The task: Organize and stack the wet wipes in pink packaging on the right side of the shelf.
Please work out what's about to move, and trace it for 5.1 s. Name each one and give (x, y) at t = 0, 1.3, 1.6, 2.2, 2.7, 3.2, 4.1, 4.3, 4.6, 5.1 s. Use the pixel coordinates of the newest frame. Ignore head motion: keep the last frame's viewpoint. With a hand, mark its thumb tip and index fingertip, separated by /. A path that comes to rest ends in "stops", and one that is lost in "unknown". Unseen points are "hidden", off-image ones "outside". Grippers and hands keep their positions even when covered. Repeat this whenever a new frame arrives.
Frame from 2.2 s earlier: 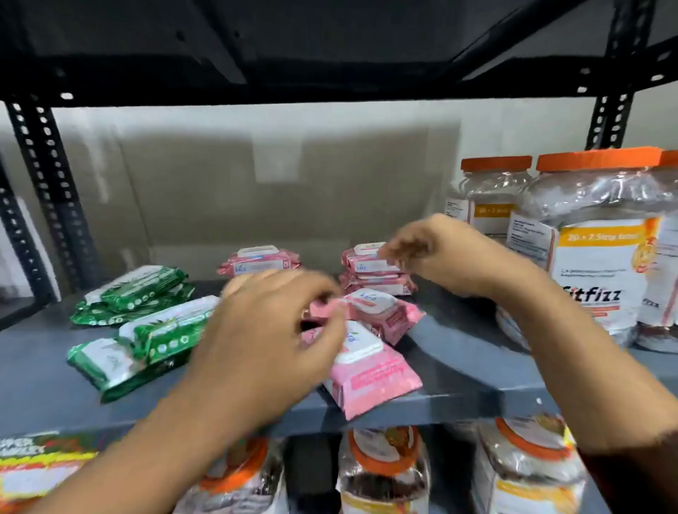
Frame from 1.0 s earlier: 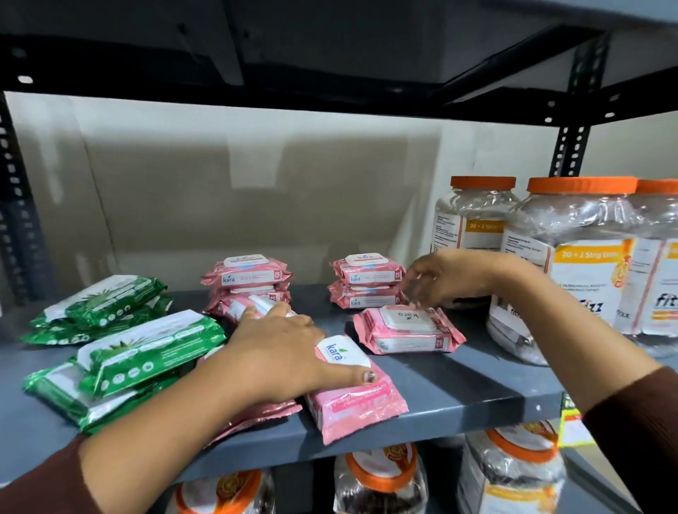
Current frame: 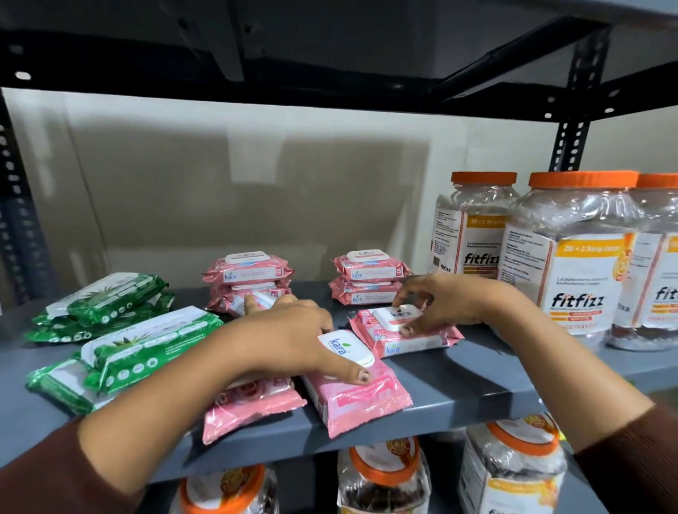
pink wet wipes pack: (405, 330) (389, 346) stops
pink wet wipes pack: (353, 379) (413, 304) (400, 304) (415, 306) (411, 307) (363, 313) stops
pink wet wipes pack: (249, 397) (249, 397) (249, 397) (249, 397) (249, 397) (247, 388) outside outside stops
pink wet wipes pack: (252, 304) (252, 304) (252, 304) (252, 304) (252, 304) (252, 304) (242, 340) (232, 342) (242, 350) (260, 349)
left hand: (372, 376)/(332, 353) (371, 326)/(339, 303) (385, 286)/(360, 302) (396, 299)/(404, 296) (401, 308)/(413, 290) (295, 360)/(246, 320) outside (43, 331)/(43, 277) (143, 340)/(167, 308) (243, 372)/(209, 367)
right hand: (401, 334)/(394, 307) (479, 278)/(445, 278) (490, 283)/(445, 281) (440, 313)/(424, 291) (431, 316)/(424, 300) (336, 276)/(332, 262) (260, 348)/(232, 317) (249, 350)/(221, 319) (269, 359)/(251, 328) (278, 340)/(268, 321)

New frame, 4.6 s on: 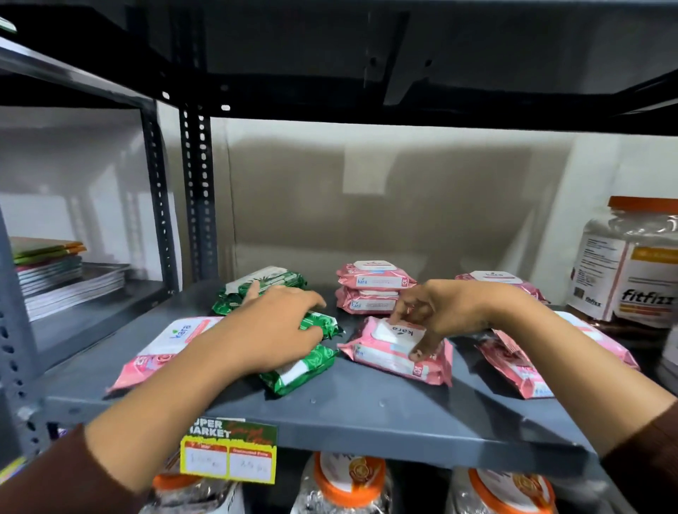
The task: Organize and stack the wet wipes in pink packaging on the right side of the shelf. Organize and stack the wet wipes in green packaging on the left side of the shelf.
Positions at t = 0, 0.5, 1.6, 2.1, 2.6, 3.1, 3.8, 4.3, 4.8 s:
pink wet wipes pack: (164, 350) (164, 350) (260, 291) (414, 291) (417, 315) (408, 313) stops
pink wet wipes pack: (398, 351) (419, 353) (403, 352) stops
green wet wipes pack: (316, 324) (322, 324) (322, 324) (322, 324) (322, 324) (322, 324) (322, 324) (302, 318) (383, 337)
left hand: (318, 327)/(328, 302) (398, 371)/(367, 361) (243, 344)/(260, 265) (402, 272)/(373, 289) (371, 299)/(352, 305) (389, 292)/(378, 307) (382, 320)/(381, 286) (265, 319)/(313, 307) (355, 354)/(386, 315)
right hand: (417, 364)/(395, 332) (426, 347)/(411, 328) (429, 273)/(416, 270) (424, 285)/(439, 276) (457, 273)/(473, 292) (429, 332)/(429, 302) (426, 334)/(424, 298) (459, 365)/(458, 339) (539, 381)/(514, 352)

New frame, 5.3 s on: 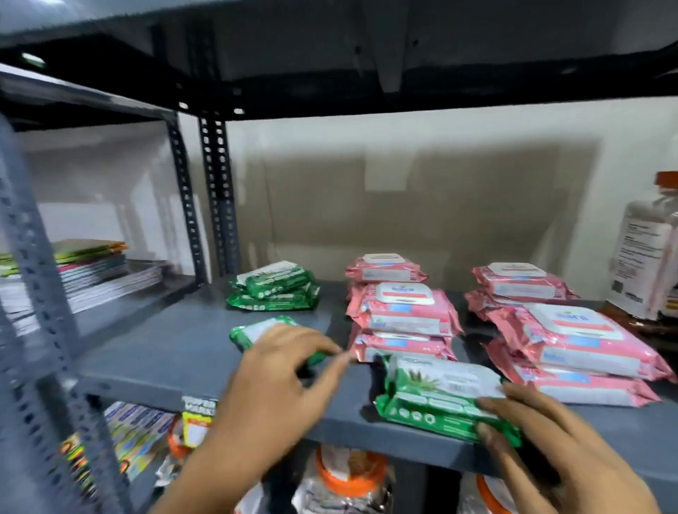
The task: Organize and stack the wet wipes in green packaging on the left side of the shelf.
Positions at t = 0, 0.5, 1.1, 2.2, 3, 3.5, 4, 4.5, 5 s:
green wet wipes pack: (445, 396) (456, 394) (456, 394) (456, 394) (426, 381) (266, 319) (256, 319) (246, 335) (249, 327)
green wet wipes pack: (270, 336) (282, 345) (212, 345) (239, 344) (251, 358) stops
left hand: (358, 365)/(344, 358) (227, 332)/(249, 325) (182, 295)/(208, 300) (202, 354)/(209, 325) (193, 353)/(201, 350) (199, 285)/(237, 294) (210, 296)/(202, 290) (189, 307)/(192, 320) (192, 341)/(212, 292)
right hand: (476, 441)/(468, 417) (198, 362)/(218, 304) (176, 356)/(180, 344) (221, 356)/(218, 316) (342, 398)/(385, 337) (201, 352)/(167, 278) (251, 322)/(229, 296) (262, 330)/(236, 302) (222, 347)/(239, 317)

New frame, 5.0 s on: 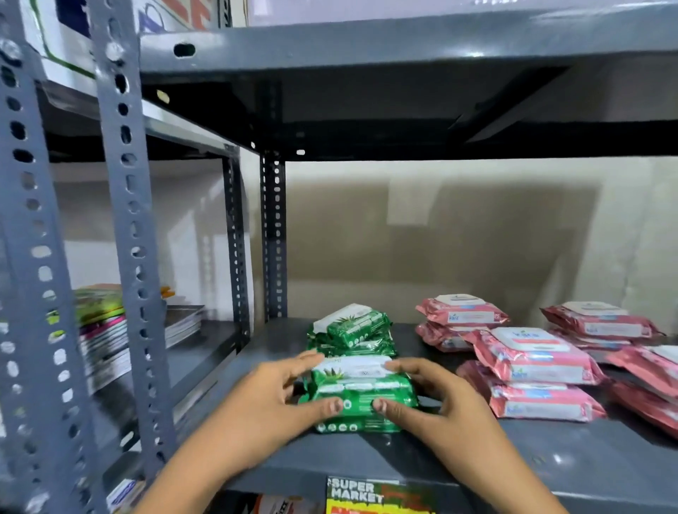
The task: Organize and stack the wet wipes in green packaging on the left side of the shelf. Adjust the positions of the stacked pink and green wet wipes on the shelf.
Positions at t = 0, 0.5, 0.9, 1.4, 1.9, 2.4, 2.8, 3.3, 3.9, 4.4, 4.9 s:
pink wet wipes pack: (648, 408) (648, 408) (648, 408) (648, 408) (648, 408) (648, 408) (648, 408) (648, 408) (648, 408) outside outside
pink wet wipes pack: (651, 367) (651, 367) (651, 367) (651, 367) (651, 367) (651, 367) (651, 367) (651, 367) (651, 367) outside outside
pink wet wipes pack: (533, 356) (533, 356) (533, 356) (533, 356) (533, 356) (533, 356) (533, 356) (533, 356) (526, 367) (520, 367) (520, 367)
pink wet wipes pack: (535, 400) (535, 400) (535, 400) (535, 400) (535, 400) (535, 400) (535, 400) (535, 400) (547, 420) (526, 420) (526, 420)
green wet wipes pack: (357, 386) (358, 384) (358, 384) (358, 384) (358, 384) (356, 382) (352, 384) (323, 375) stops
green wet wipes pack: (357, 422) (357, 422) (357, 422) (357, 422) (357, 422) (362, 423) (359, 424) (409, 420) stops
left hand: (347, 412)/(329, 348) (339, 299)/(329, 328) (332, 300)/(321, 316) (322, 322)/(321, 326) (319, 323)/(340, 316) (333, 352)/(329, 336) (343, 362)/(341, 343) (443, 336)/(449, 307) (497, 361)/(485, 354) outside outside
right hand: (376, 416)/(383, 378) (378, 261)/(373, 276) (371, 314)/(374, 319) (365, 318)/(368, 320) (379, 318)/(353, 311) (362, 362)/(367, 353) (373, 365)/(357, 355) (578, 312)/(570, 292) (562, 357)/(564, 350) outside outside

